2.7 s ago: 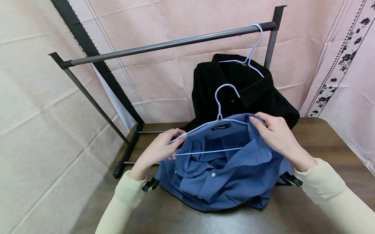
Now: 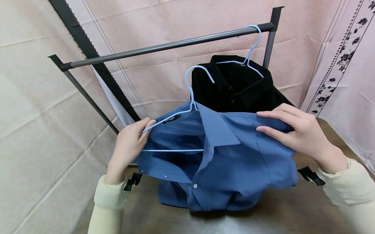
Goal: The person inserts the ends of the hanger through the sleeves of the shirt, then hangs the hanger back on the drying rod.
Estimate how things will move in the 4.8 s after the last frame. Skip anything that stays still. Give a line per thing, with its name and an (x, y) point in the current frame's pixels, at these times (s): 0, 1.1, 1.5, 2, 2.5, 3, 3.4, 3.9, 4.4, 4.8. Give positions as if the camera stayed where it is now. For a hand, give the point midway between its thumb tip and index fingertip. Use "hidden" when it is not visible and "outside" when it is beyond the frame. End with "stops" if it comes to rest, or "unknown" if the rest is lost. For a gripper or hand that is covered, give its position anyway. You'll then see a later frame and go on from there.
blue button-up shirt: (219, 159) (226, 169) (226, 171) (225, 172) (225, 170) (228, 169) (226, 168) (224, 167) (224, 165) (228, 164)
light blue wire hanger: (193, 109) (233, 119) (243, 124) (243, 127) (247, 122) (253, 118) (253, 118) (253, 119) (254, 114) (255, 110)
left hand: (151, 129) (181, 134) (192, 136) (192, 137) (180, 143) (187, 149) (174, 144) (162, 137) (160, 136) (173, 144)
right hand: (260, 122) (247, 132) (246, 131) (245, 133) (247, 130) (253, 128) (254, 129) (254, 128) (256, 124) (258, 123)

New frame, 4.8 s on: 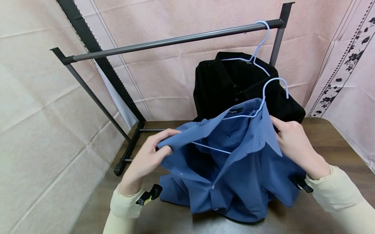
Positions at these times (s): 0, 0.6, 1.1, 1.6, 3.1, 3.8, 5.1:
blue button-up shirt: (232, 164) (238, 160) (236, 160) (232, 163) (224, 166) (202, 115) (189, 109)
light blue wire hanger: (261, 109) (265, 107) (272, 109) (272, 110) (221, 110) (158, 42) (125, 21)
left hand: (177, 142) (222, 151) (224, 146) (192, 126) (158, 139) (116, 105) (102, 95)
right hand: (263, 122) (266, 123) (268, 125) (270, 127) (271, 124) unknown

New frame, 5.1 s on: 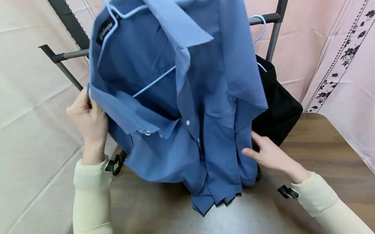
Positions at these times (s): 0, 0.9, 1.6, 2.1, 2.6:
blue button-up shirt: (185, 107) (164, 134) (154, 131) (142, 137) (132, 138)
light blue wire hanger: (116, 16) (112, 68) (91, 67) (80, 76) (81, 75)
left hand: (94, 94) (83, 122) (71, 119) (60, 123) (61, 120)
right hand: (239, 142) (218, 164) (210, 121) (202, 122) (193, 134)

